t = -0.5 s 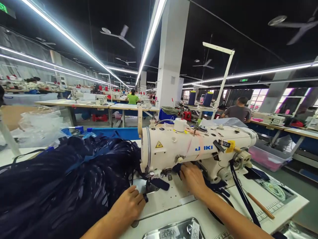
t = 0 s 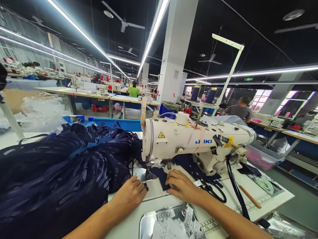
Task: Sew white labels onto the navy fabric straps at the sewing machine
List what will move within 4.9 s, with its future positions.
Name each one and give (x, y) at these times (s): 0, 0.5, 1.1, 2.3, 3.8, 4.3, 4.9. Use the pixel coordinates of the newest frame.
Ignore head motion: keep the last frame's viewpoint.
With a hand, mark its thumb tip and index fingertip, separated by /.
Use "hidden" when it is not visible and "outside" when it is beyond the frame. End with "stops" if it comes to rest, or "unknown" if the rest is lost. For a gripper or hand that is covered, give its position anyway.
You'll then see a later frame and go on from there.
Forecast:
navy fabric strap: (145, 187) (145, 187) (147, 187) (149, 181) (150, 173) (138, 172) (148, 174)
small navy fabric tab: (162, 177) (152, 175) (149, 175) (149, 175) (152, 173) (147, 172) (151, 173)
left hand: (142, 189)/(140, 196) (143, 188)/(141, 196) (145, 190)/(145, 192) (142, 194)/(146, 197) (144, 181)/(150, 184) (124, 174)/(137, 167) (145, 179)/(149, 180)
right hand: (168, 192)/(166, 187) (157, 183)/(157, 186) (151, 182)/(150, 186) (159, 184)/(153, 184) (159, 175)/(150, 170) (152, 187)/(151, 180) (156, 180)/(149, 179)

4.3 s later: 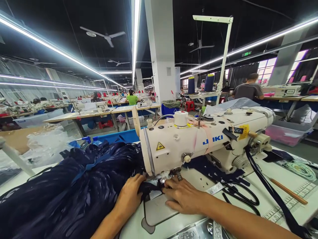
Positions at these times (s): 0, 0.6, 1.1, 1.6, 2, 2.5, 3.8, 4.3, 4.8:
navy fabric strap: (148, 189) (159, 189) (160, 188) (159, 187) (159, 187) (155, 185) (159, 184) (157, 188) (154, 187)
left hand: (133, 194)/(146, 183) (157, 196)/(161, 195) (158, 202)/(162, 197) (151, 203)/(160, 196) (144, 198)/(160, 190) (149, 195)/(151, 189) (150, 188)/(156, 183) (151, 184)/(154, 186) (150, 187)/(153, 185)
right hand: (167, 205)/(164, 195) (170, 194)/(162, 194) (172, 196)/(164, 197) (171, 197)/(163, 197) (167, 201)/(162, 190) (167, 190)/(165, 181) (174, 198)/(170, 199) (173, 195)/(167, 196) (176, 190)/(175, 188)

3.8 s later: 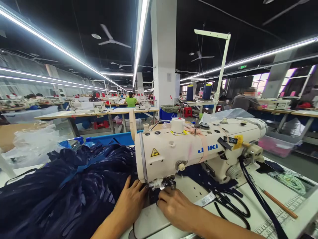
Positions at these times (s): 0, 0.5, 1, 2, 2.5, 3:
navy fabric strap: (151, 193) (148, 197) (145, 195) outside outside hidden
right hand: (165, 208)/(161, 209) (164, 205)/(158, 206) (168, 199)/(167, 197) (183, 210)/(178, 205) outside (198, 213)/(196, 218)

